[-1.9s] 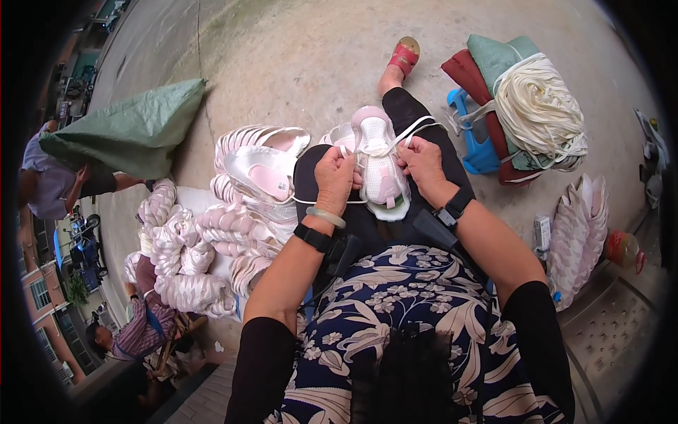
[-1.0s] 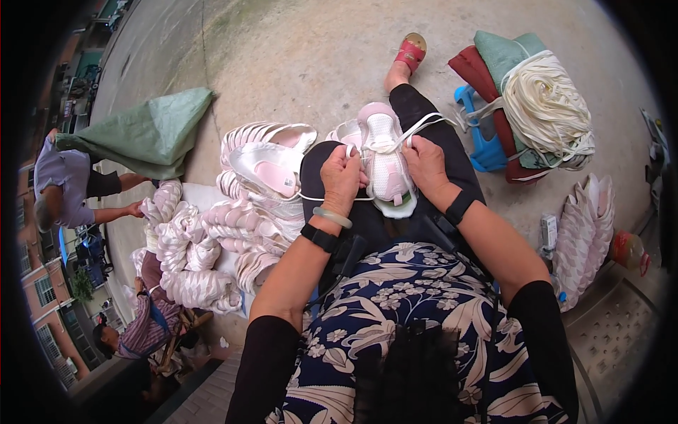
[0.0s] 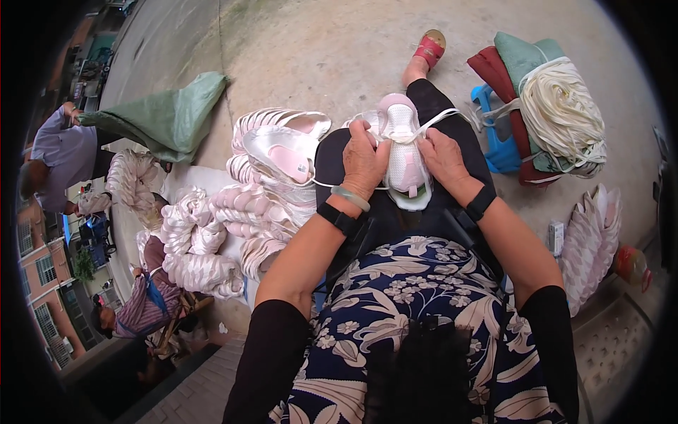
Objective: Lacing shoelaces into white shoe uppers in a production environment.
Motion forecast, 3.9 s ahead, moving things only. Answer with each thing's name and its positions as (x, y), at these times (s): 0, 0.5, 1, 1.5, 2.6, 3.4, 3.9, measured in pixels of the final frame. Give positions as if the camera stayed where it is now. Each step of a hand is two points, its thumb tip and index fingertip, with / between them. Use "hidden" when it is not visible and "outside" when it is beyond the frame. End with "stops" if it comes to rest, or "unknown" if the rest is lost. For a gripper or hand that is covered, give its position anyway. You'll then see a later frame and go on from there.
white and pink shoe upper: (403, 151) (404, 152) (401, 151) (400, 150) (424, 152) (400, 152) (402, 152)
white shoelace: (403, 138) (406, 139) (402, 140) (399, 138) (436, 135) (404, 143) (405, 142)
left hand: (387, 144)/(371, 130) (391, 160)/(383, 147) (389, 158)/(382, 153) (389, 156)/(385, 152) (408, 153)/(405, 143) (382, 141)/(381, 130) (390, 141)/(381, 142)
right hand: (418, 141)/(428, 142) (422, 151)/(428, 147) (410, 150)/(413, 146) (392, 150)/(396, 150) (531, 228)/(539, 222) (420, 164)/(422, 157) (426, 162)/(428, 161)

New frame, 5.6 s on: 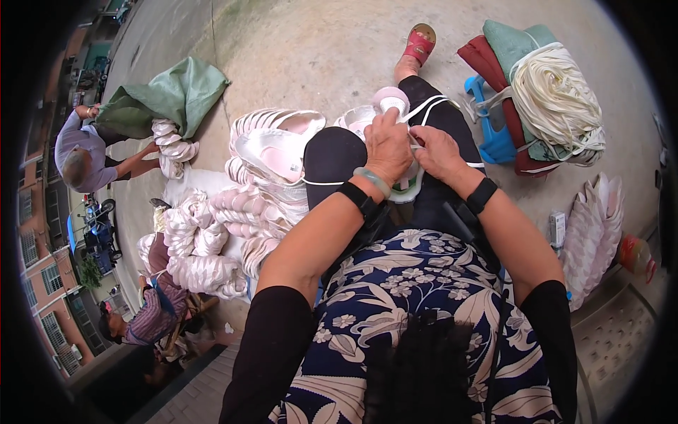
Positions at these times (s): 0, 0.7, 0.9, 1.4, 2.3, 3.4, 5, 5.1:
white shoelace: (407, 127) (380, 145) (382, 146) (391, 141) (398, 138) (397, 141) (395, 132) (396, 132)
left hand: (408, 139)/(405, 133) (221, 235)/(219, 232) (299, 182)/(296, 176) (384, 161)/(379, 145) (389, 164)/(392, 141) (343, 169)/(342, 158) (375, 127)/(376, 137) (374, 123)/(376, 133)
right hand: (418, 149)/(415, 138) (417, 152)/(425, 125) (415, 139)/(417, 120) (411, 141)/(409, 134) (411, 136)/(420, 137) (436, 149)/(443, 151) (415, 133)/(415, 142) (414, 128)/(414, 137)

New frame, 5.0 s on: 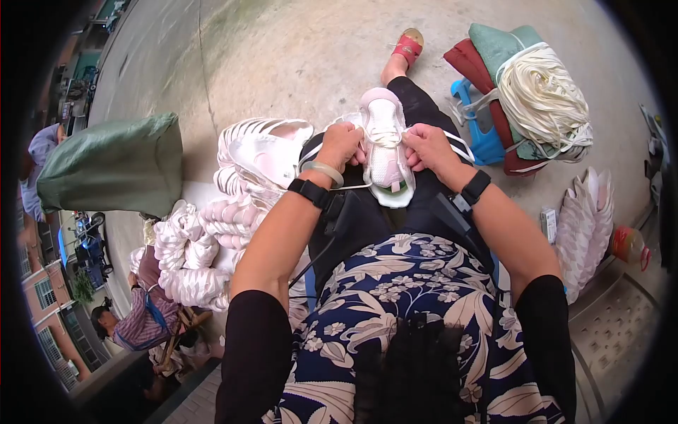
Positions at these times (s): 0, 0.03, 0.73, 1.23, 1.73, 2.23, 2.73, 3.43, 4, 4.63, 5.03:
white shoelace: (385, 138) (385, 137) (387, 140) (387, 140) (386, 140) (388, 138) (390, 138) (386, 134) (407, 149) (397, 143) (386, 141)
left hand: (364, 133)/(365, 143) (363, 130)/(365, 139) (360, 145)/(362, 149) (363, 151)/(363, 159) (362, 149)/(362, 159) (370, 141)/(364, 147) (383, 167)/(368, 141) (370, 158)/(366, 157) (401, 163)/(400, 147) (408, 180)/(406, 177) (380, 162)/(380, 160)
right hand: (405, 138)/(404, 147) (403, 133)/(403, 142) (418, 136)/(414, 142) (414, 139)/(412, 147) (405, 140)/(407, 148) (401, 145)/(411, 146) (406, 161)/(412, 144) (376, 154)/(378, 151) (464, 182)/(467, 179) (425, 181)/(426, 175) (405, 172)/(399, 163)

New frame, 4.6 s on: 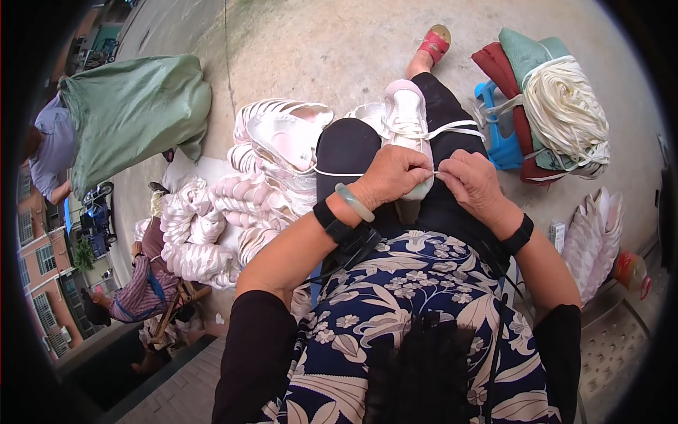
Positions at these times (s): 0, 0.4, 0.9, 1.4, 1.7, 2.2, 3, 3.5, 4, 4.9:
left hand: (427, 174)/(425, 171) (401, 153)/(401, 151) (401, 149)/(402, 146) (401, 149)/(403, 141) (408, 145)/(409, 140) (404, 142)/(402, 138) (402, 144)/(401, 137) (406, 144)/(403, 140) stops
right hand: (445, 177)/(446, 171) (424, 166)/(420, 156) (423, 155)/(424, 144) (426, 148)/(424, 138) (425, 146)/(424, 140) (421, 143)/(419, 135) (422, 143)/(420, 135) (425, 143)/(423, 137) (428, 147)/(426, 141) (427, 141)/(426, 136)

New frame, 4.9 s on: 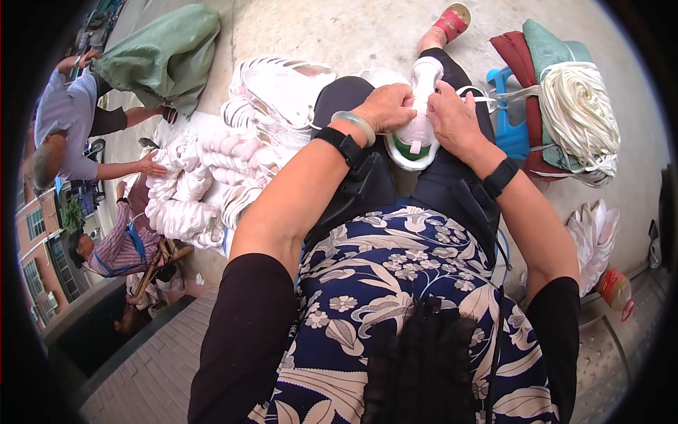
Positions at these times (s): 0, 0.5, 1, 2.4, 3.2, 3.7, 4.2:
white and pink shoe upper: (420, 114) (417, 109) (411, 108) (413, 104) (404, 105) (418, 111) (407, 106)
left hand: (413, 113)/(403, 108) (404, 108)/(407, 90) (406, 95)/(405, 86) (393, 66)/(396, 68) (391, 111)/(386, 98) (402, 115)/(402, 104) (411, 118)/(410, 108)
right hand: (434, 110)/(433, 106) (524, 170)/(525, 169) (460, 129)/(456, 109) (530, 184)/(529, 192) (437, 103)/(435, 102) (446, 112)/(448, 111) (443, 111)/(441, 114)

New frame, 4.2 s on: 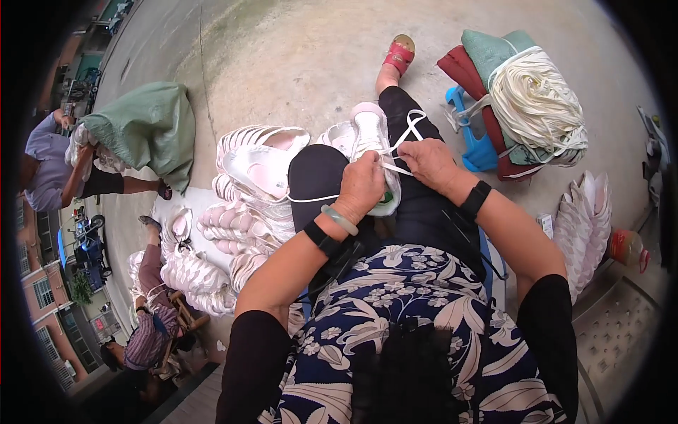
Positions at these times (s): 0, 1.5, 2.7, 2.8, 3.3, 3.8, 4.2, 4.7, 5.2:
white shoelace: (388, 153) (389, 155) (391, 154) (391, 154) (390, 153) (365, 162) (374, 158) stops
left hand: (379, 168)/(376, 159) (378, 161)/(377, 157) (384, 161)/(382, 159) (385, 161)/(383, 159) (384, 163)/(379, 163) (237, 222)/(235, 225) (334, 176)/(334, 163) (343, 175)/(345, 176) (318, 186)/(322, 186)
right hand: (405, 153)/(405, 156) (388, 179)/(398, 166) (392, 173)/(399, 164) (392, 173)/(398, 164) (392, 175)/(394, 162) (392, 174)/(390, 159) (407, 152)/(398, 140) (403, 135)/(402, 134) (397, 142)/(397, 139)

